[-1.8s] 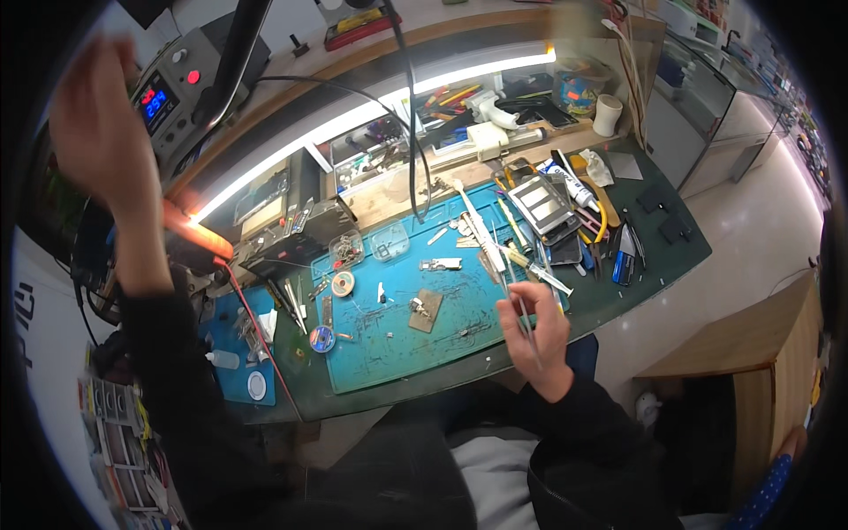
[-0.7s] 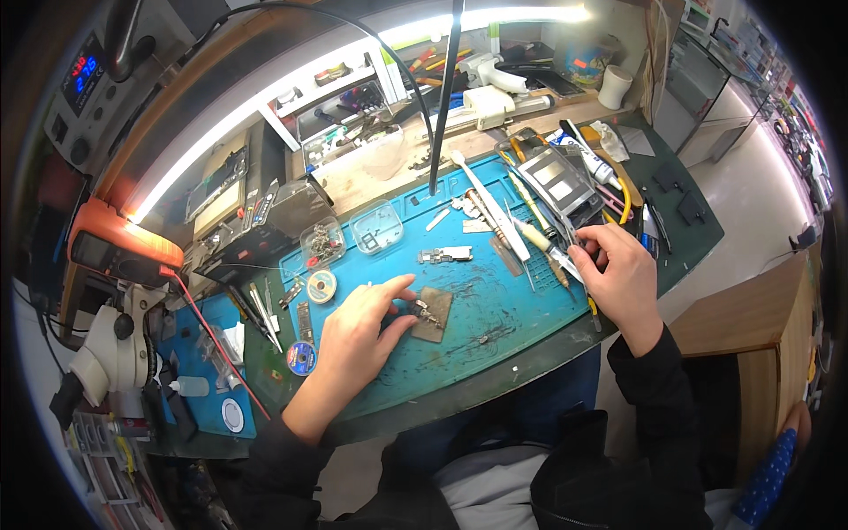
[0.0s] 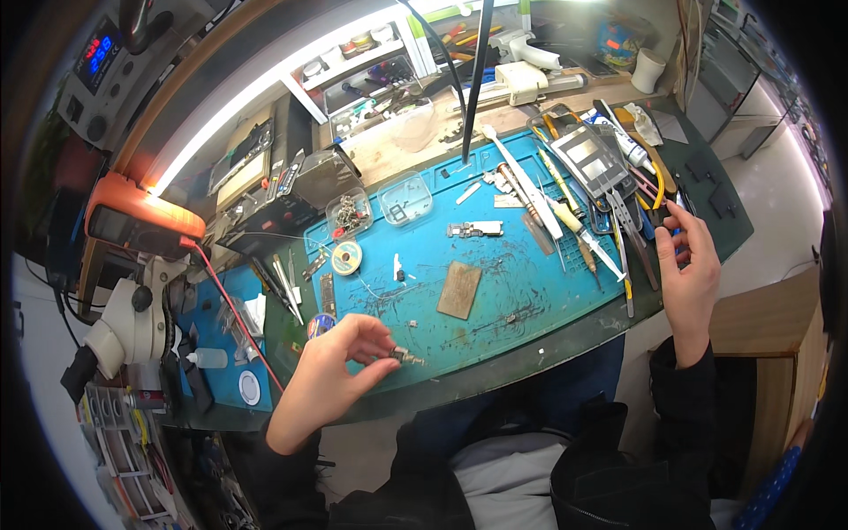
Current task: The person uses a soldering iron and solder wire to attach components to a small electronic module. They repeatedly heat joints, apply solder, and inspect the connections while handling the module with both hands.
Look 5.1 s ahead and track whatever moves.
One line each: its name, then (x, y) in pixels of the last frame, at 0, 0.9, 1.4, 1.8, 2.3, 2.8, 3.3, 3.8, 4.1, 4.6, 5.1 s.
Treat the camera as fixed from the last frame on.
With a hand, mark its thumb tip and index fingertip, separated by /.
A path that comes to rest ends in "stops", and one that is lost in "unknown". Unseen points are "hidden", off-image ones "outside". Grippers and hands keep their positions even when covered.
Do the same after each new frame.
black flex-cable module: (405, 356) (402, 354) (402, 354) (402, 354) (405, 354) (399, 248) (388, 240) (392, 255) (389, 260) stops
tiny metal connector: (412, 323) (396, 286) (385, 260) (355, 240) (321, 216) (349, 234) (374, 256) (384, 258) (384, 259) (384, 259) hidden
left hand: (391, 363)/(386, 335) (343, 350)/(345, 337) (377, 287)/(366, 257) (351, 253)/(348, 235) (312, 235)/(308, 218) (332, 249)/(343, 228) (360, 266)/(365, 254) (367, 267)/(362, 250) (367, 266)/(362, 246) (367, 264)/(363, 246) (364, 268)/(369, 256)
right hand: (660, 230)/(667, 204) (431, 315)/(429, 310) (385, 268)/(382, 260) (352, 238)/(356, 222) (418, 365)/(402, 349) (402, 255)/(397, 241) (401, 242)/(401, 228) (403, 265)/(409, 255) (403, 268)/(408, 258) (398, 269)/(403, 263) (401, 274)/(404, 265)

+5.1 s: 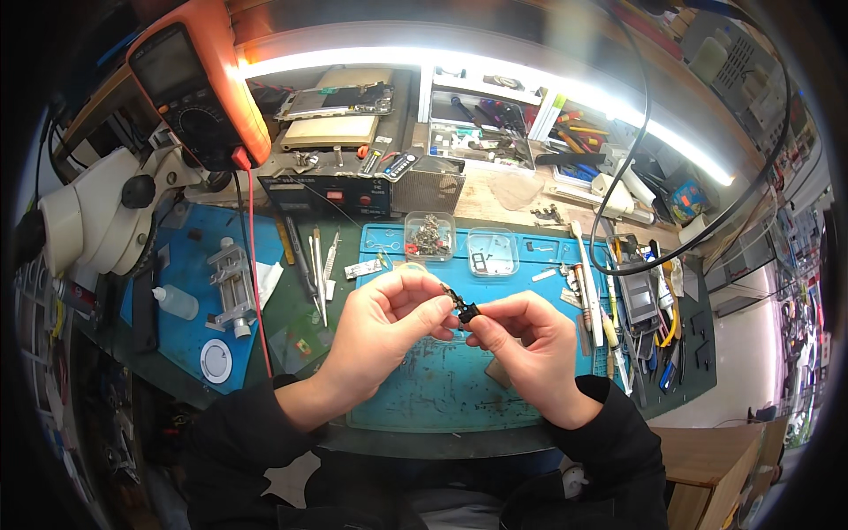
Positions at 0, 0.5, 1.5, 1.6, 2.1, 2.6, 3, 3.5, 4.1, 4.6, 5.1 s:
black flex-cable module: (462, 307) (465, 309) (462, 322) (464, 324) (460, 326) (467, 337) (468, 343) (467, 340) (456, 321) stops
left hand: (442, 304)/(445, 291) (444, 304)/(448, 296) (445, 326)/(441, 309) (447, 331)/(445, 314) (447, 335)/(444, 316) (448, 349)/(462, 345) (449, 355)/(456, 350) (442, 343)/(447, 337) (438, 322)/(442, 309) (440, 318)/(446, 307) (441, 320)/(449, 311)
right hand: (472, 325)/(474, 316) (474, 328)/(476, 317) (468, 339)/(470, 325) (468, 338)/(470, 323) (467, 343)/(470, 328) (463, 354)/(474, 339) (460, 362)/(479, 337) (459, 356)/(478, 322) (462, 340)/(465, 320) (464, 340)/(467, 320) (470, 337)/(467, 321)

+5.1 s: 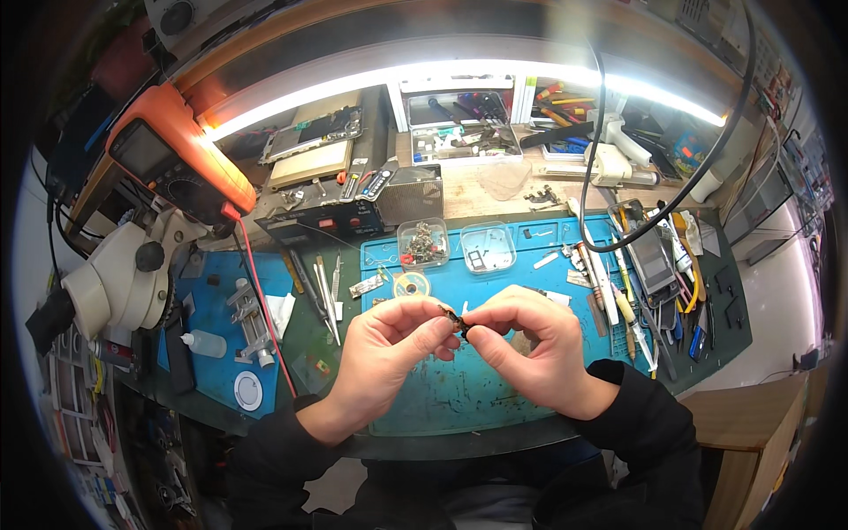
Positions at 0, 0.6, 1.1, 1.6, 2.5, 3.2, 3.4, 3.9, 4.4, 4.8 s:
black flex-cable module: (458, 325) (459, 325) (458, 327) (458, 319) (476, 340) (571, 355) stops
tiny metal connector: hidden hidden hidden hidden hidden (558, 385) (556, 386) (537, 390) (526, 387) (525, 395)
left hand: (439, 325)/(449, 314) (438, 326)/(450, 314) (438, 325)/(449, 313) (437, 322)/(444, 312) (463, 343)/(462, 329) (483, 390)/(485, 377) (483, 392)/(487, 378) (478, 397)/(490, 388) (475, 393)/(482, 378) (475, 397)/(484, 382)
right hand: (470, 337)/(465, 321) (473, 334)/(465, 321) (467, 341)/(464, 325) (473, 326)/(470, 310) (491, 348)/(489, 336) (574, 375)/(575, 363) (563, 389)/(566, 381) (540, 399)/(546, 395) (535, 396)/(532, 385) (525, 403)/(530, 389)

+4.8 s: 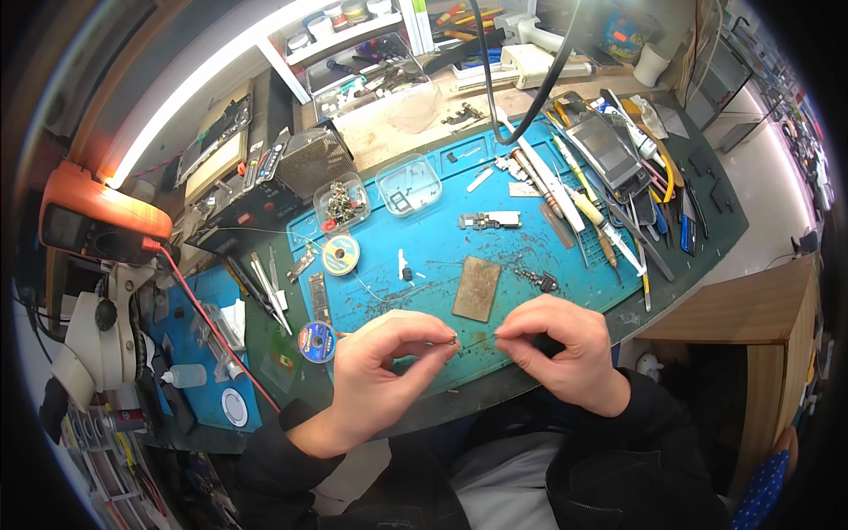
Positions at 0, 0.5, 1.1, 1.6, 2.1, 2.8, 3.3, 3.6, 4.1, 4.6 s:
tiny metal connector: (454, 341) (456, 350) (457, 350) (458, 349) (451, 351) (443, 353) stops
tiny metal connector: (497, 337) (465, 346) (463, 346) (465, 351) (467, 350) (470, 348) (454, 355) stops
right hand: (501, 345)/(500, 329) (472, 355)/(472, 338) (473, 351)/(472, 333) (475, 354)/(476, 338) (486, 348)/(480, 342) (483, 359)/(484, 346) (472, 361)/(472, 354) (472, 362)/(471, 354) (470, 365)/(470, 351) (483, 352)/(475, 338)

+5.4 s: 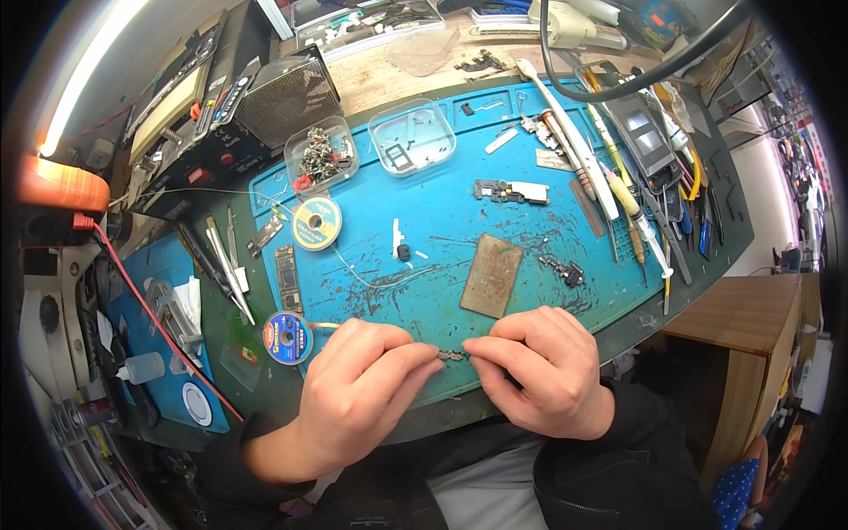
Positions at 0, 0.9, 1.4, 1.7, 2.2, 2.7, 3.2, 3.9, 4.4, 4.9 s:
black flex-cable module: (563, 270) (563, 270) (563, 270) (563, 270) (490, 269) (419, 274) (422, 280) (422, 283) (424, 290) (420, 298)
left hand: (428, 367)/(428, 350) (419, 368)/(412, 347) (429, 339)/(432, 332) (408, 314)/(422, 293) (426, 286)/(436, 261) (400, 277)/(389, 242) (400, 278)/(390, 243) (405, 288)/(406, 264) (404, 296)/(406, 272) (403, 295)/(404, 276)
right hand: (483, 355)/(478, 342) (469, 364)/(470, 350) (585, 258)/(591, 256) (578, 261)/(586, 242) (501, 279)/(491, 255) (437, 284)/(426, 267) (441, 286)/(425, 271) (440, 298)/(430, 280) (441, 301)/(432, 287) (437, 307)/(425, 292)

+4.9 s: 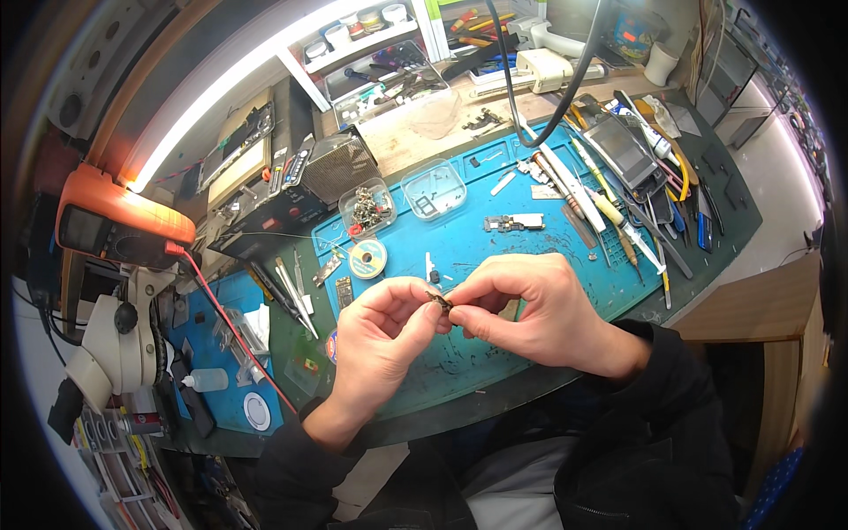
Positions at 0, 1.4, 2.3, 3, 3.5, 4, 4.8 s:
black flex-cable module: (443, 303) (462, 314) (468, 319) stops
left hand: (434, 308)/(434, 294) (447, 306)/(450, 298) (445, 318)/(448, 311) stops

